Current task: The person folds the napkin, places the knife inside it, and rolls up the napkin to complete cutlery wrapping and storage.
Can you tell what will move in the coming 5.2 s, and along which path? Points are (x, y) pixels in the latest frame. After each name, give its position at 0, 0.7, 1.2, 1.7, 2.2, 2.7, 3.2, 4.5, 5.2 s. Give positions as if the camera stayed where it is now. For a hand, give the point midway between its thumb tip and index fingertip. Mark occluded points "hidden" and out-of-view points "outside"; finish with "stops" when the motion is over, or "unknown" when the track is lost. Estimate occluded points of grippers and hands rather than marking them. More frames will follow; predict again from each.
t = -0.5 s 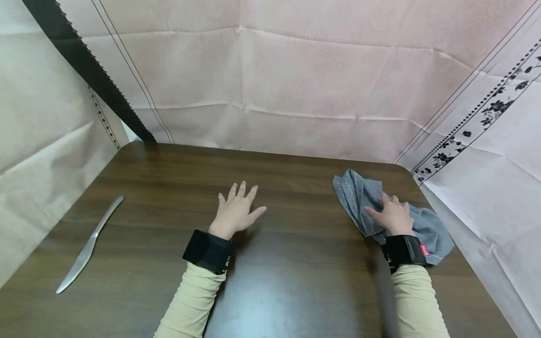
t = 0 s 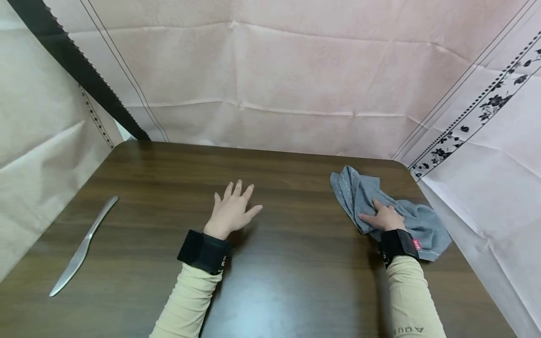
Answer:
blue-gray cloth napkin: (389, 213) (353, 212) (331, 212) (326, 214) (320, 216) (313, 214) (310, 214) (287, 195) (288, 204)
right hand: (365, 208) (329, 208) (308, 210) (306, 211) (336, 221) (318, 252) (317, 252) (331, 234) (333, 240)

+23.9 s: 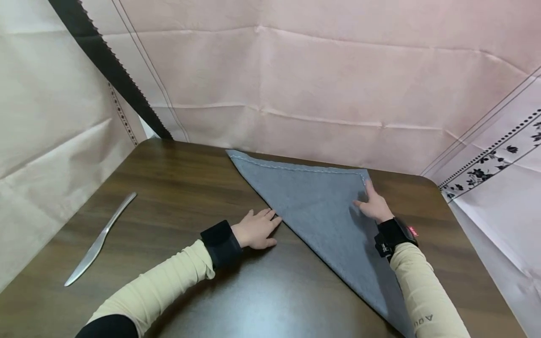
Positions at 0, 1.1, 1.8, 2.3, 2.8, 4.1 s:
blue-gray cloth napkin: (324, 217) (311, 214) (300, 222) (296, 222) (294, 223) hidden
left hand: (278, 230) (272, 240) (269, 266) (267, 268) (262, 254) unknown
right hand: (359, 191) (334, 236) (328, 235) (341, 248) (410, 283) unknown

